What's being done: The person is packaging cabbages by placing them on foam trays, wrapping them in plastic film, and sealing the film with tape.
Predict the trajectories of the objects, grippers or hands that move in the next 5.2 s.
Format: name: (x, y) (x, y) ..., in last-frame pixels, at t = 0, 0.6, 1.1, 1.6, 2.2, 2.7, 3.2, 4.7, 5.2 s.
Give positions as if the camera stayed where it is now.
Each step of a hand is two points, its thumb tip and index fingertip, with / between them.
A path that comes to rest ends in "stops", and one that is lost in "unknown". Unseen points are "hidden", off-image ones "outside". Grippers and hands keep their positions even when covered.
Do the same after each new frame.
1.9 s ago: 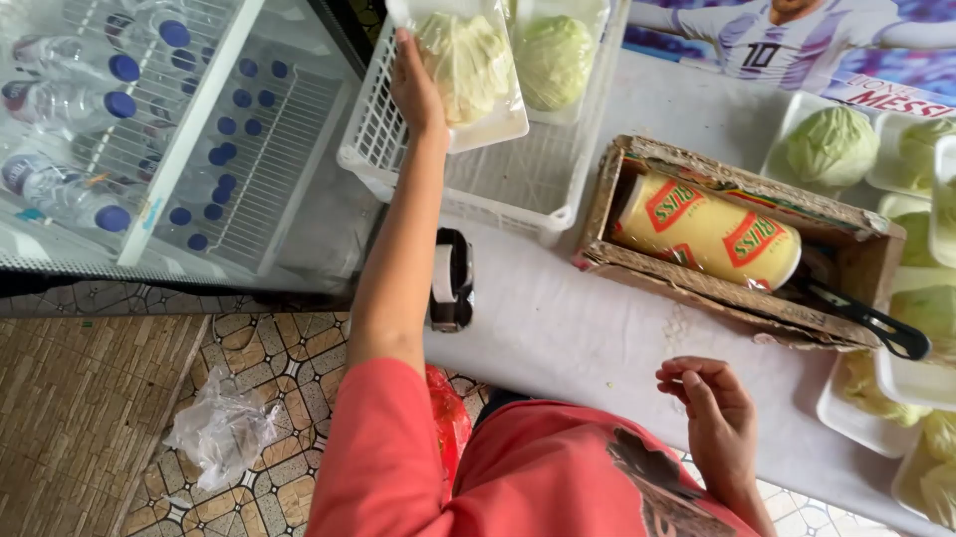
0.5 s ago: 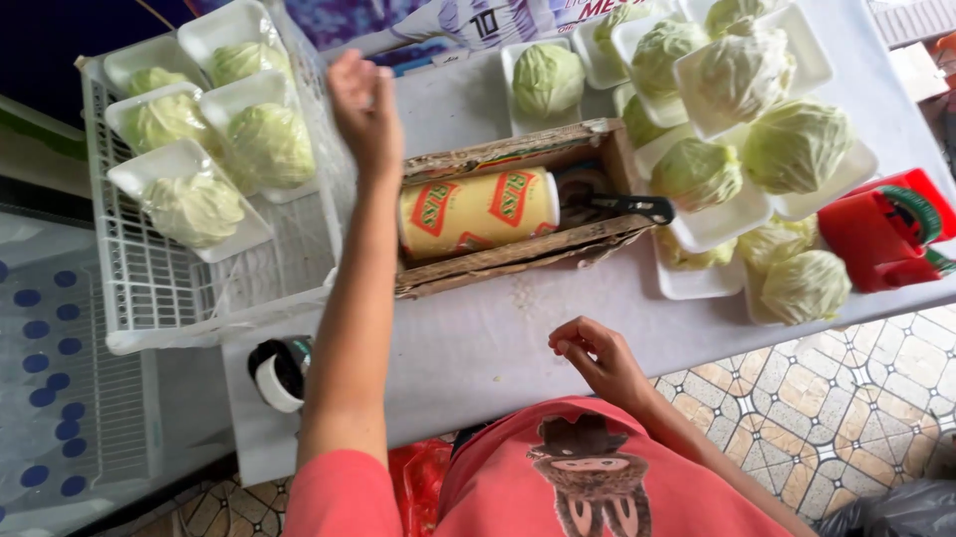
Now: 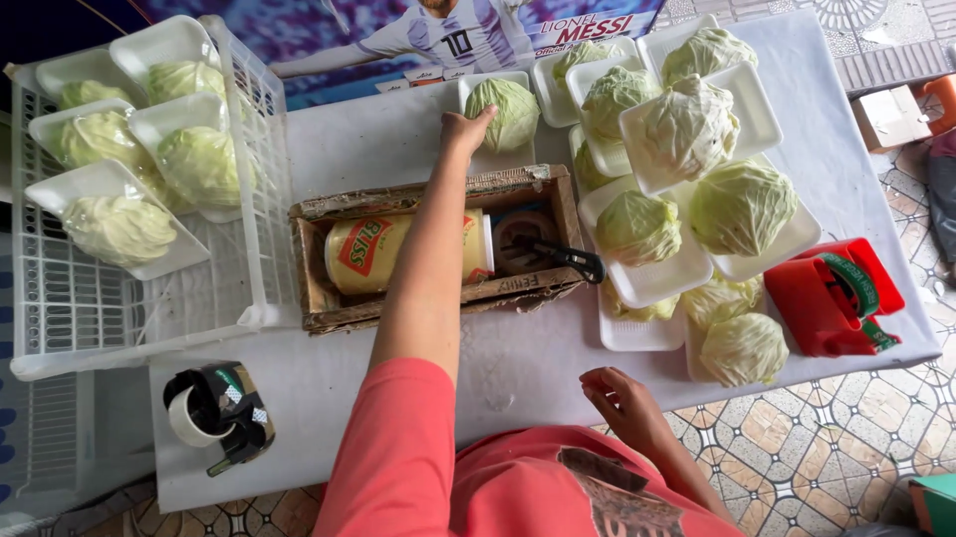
green cabbage on white foam tray: (500, 115) (502, 115) (464, 77) (476, 381) (452, 380) (448, 382) (436, 393) stops
left hand: (495, 104)/(445, 119) (515, 106)/(441, 108) (454, 80)/(445, 66) (475, 417)/(437, 351) (459, 397)/(419, 364) (423, 385)/(399, 368) (408, 349)/(399, 328) (384, 255)/(379, 257) (385, 257)/(380, 259)
right hand: (586, 389)/(581, 386) (565, 361)/(558, 355) (566, 370)/(560, 366) (549, 411)/(533, 331) (475, 398)/(491, 348) (464, 266)/(486, 234) (468, 220)/(484, 211) unknown

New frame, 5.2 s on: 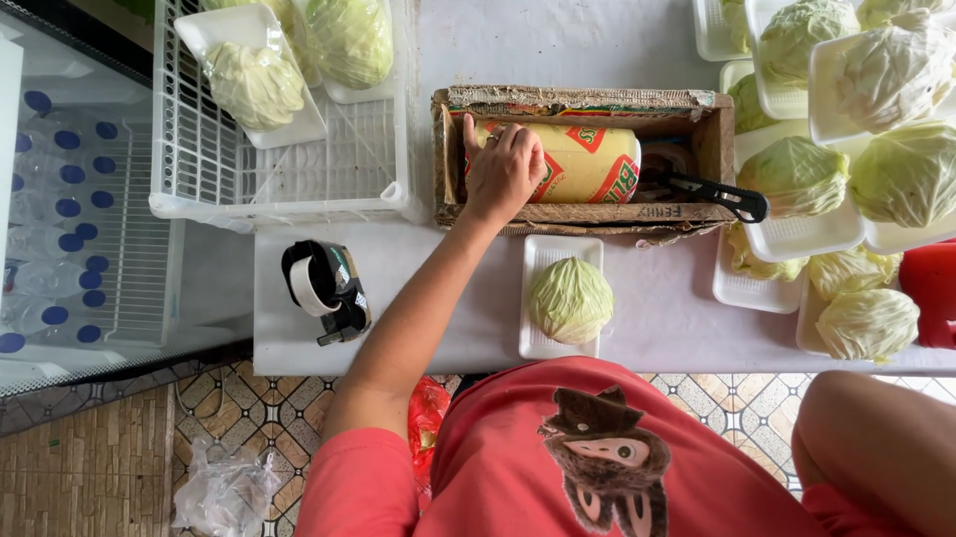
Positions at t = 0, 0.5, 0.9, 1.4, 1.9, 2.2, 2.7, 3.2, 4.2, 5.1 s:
left hand: (534, 154)/(531, 154) (536, 153)/(532, 154) (543, 149)/(535, 149) (543, 149)/(537, 150) (567, 158)/(548, 138) (541, 143)/(525, 143) (486, 128)/(487, 126) (505, 146)/(495, 149) (505, 137)/(503, 130) (507, 151)/(509, 157)

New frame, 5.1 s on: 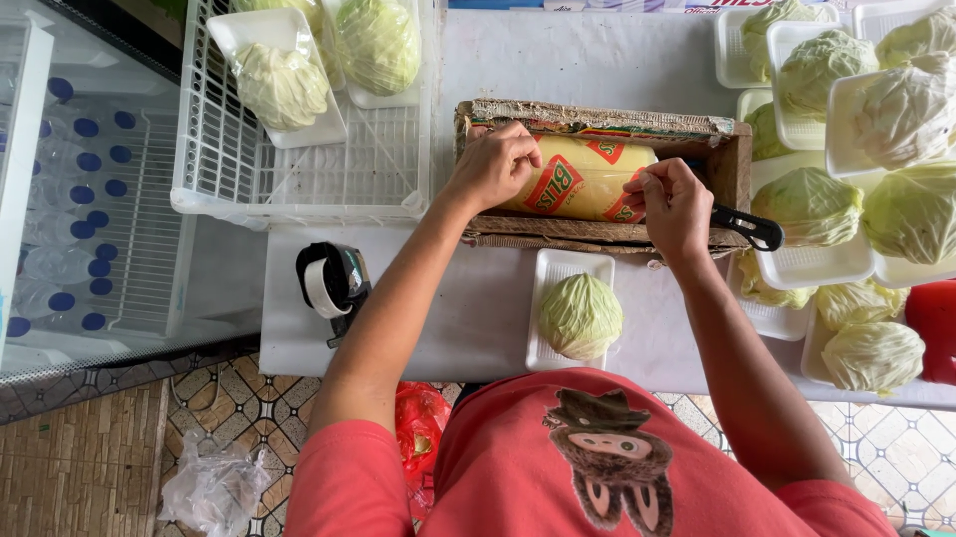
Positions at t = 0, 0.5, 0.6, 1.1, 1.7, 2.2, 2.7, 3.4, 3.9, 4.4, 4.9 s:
yellow roll of plastic film: (571, 178) (570, 178) (570, 179) (571, 177) (571, 176) (573, 176) (574, 177) (578, 177) (578, 180) (577, 196) (577, 196)
left hand: (527, 163)/(529, 168) (538, 168)/(532, 169) (541, 166)/(536, 166) (554, 166)/(551, 166) (555, 167)/(552, 168) (549, 151)/(548, 156) (532, 156)/(540, 155) (552, 161)/(546, 165) (685, 197)/(658, 177) (723, 206)/(729, 192) (713, 155)/(674, 154)
right hand: (649, 172)/(642, 181) (648, 174)/(641, 182) (648, 174)/(641, 182) (648, 176)/(642, 185) (646, 178)/(641, 185) (647, 181)/(641, 187) (649, 179)/(643, 186) (675, 168)/(665, 175) (721, 164)/(723, 173) (746, 214)/(776, 189) (602, 319)/(608, 334)

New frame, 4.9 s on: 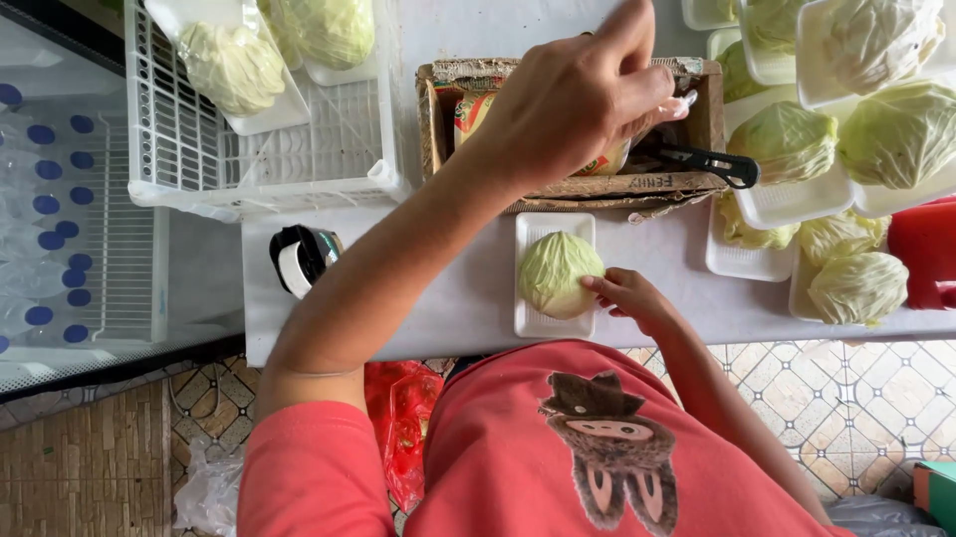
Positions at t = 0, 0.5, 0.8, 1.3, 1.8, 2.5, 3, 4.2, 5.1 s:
green cabbage on white foam tray: (559, 274) (540, 271) (532, 274) (531, 277) (548, 254) (558, 239) (568, 257) (562, 166) (554, 174)
yellow roll of plastic film: (535, 137) (535, 137) (535, 137) (535, 137) (535, 137) (494, 123) (464, 120) (539, 129) (539, 129)
left hand: (664, 76)/(625, 81) (677, 86)/(635, 78) (679, 87)/(635, 84) (681, 86)/(622, 90) (687, 80)/(631, 86) (764, 73)/(704, 74) (805, 72)/(784, 32) (577, 235)/(575, 235) (504, 256)/(555, 307)
right hand: (585, 278)/(592, 293) (553, 278)/(579, 268) (540, 286)/(550, 272) (555, 302)/(542, 257) (614, 230)/(558, 233) (601, 218)/(563, 221) (593, 176)/(574, 188) (590, 123)/(570, 180) (598, 145)/(575, 175)

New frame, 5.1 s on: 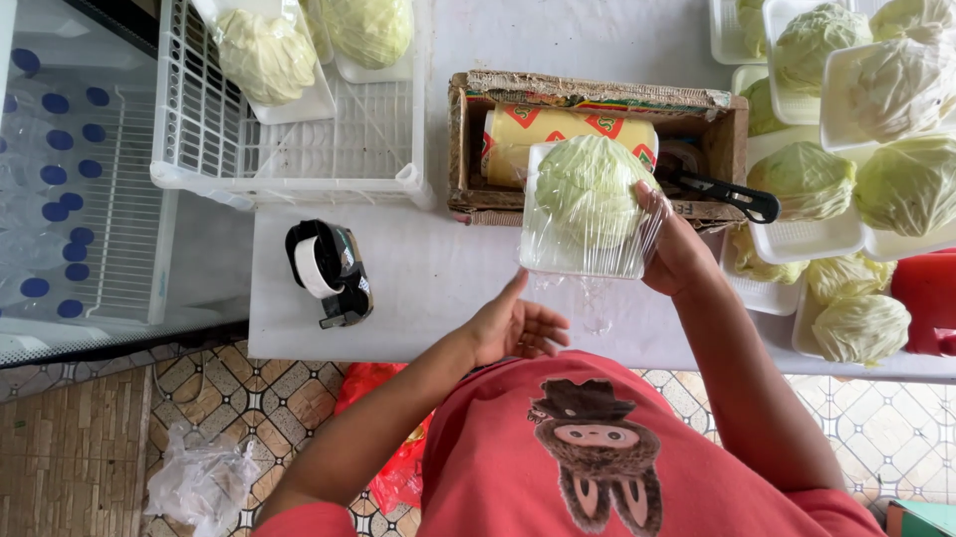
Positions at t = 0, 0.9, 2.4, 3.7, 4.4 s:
green cabbage on white foam tray: (589, 195) (585, 231) (569, 327) (586, 349) (598, 317)
black utility knife: (727, 194) (727, 194) (757, 187) (803, 202) (723, 185)
left hand: (521, 269)/(567, 324) (551, 177)/(565, 198) (545, 337)/(546, 283) (556, 363)/(561, 289) (572, 340)/(568, 274)
right hand: (631, 171)/(602, 197) (622, 237)/(610, 213) (773, 205)/(768, 203) (816, 223)/(823, 245) (694, 218)/(628, 269)

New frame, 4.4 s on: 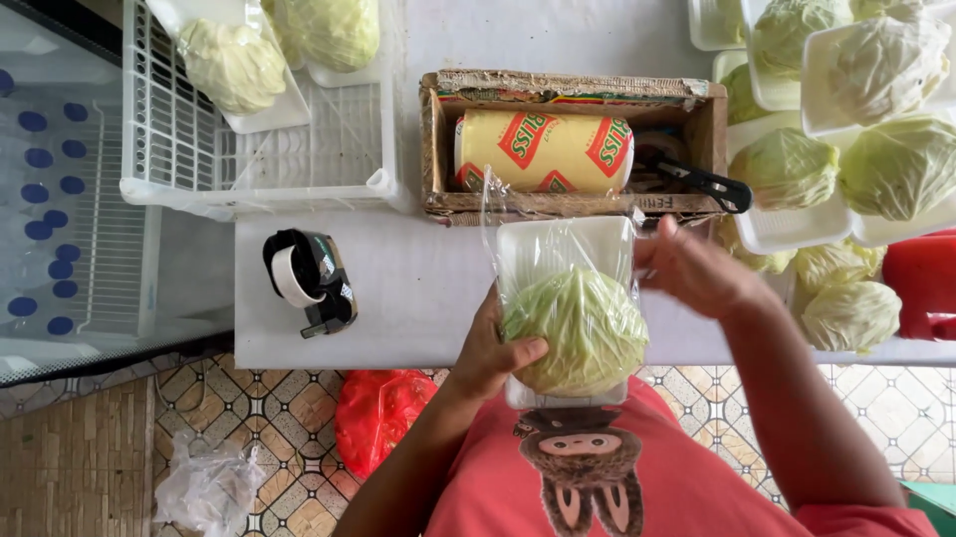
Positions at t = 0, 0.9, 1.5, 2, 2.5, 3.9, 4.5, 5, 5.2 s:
green cabbage on white foam tray: (571, 324) (586, 364) (581, 360) (598, 383) (589, 401) (602, 415) (605, 411) (590, 400) (582, 401)
left hand: (543, 348)/(540, 279) (550, 400)/(548, 318) (547, 398)/(547, 316) (500, 204)/(519, 238) (525, 216)/(528, 240) (563, 348)/(584, 336) (572, 326)/(578, 347) (552, 334)/(564, 346) (544, 332)/(554, 343)
right hand: (667, 217)/(606, 270) (623, 207)/(598, 241) (606, 271)/(593, 304) (615, 282)/(621, 311) (622, 306)/(633, 362) (693, 250)/(725, 296) (650, 270)/(674, 301) (635, 289)/(649, 315) (639, 295)/(649, 316)

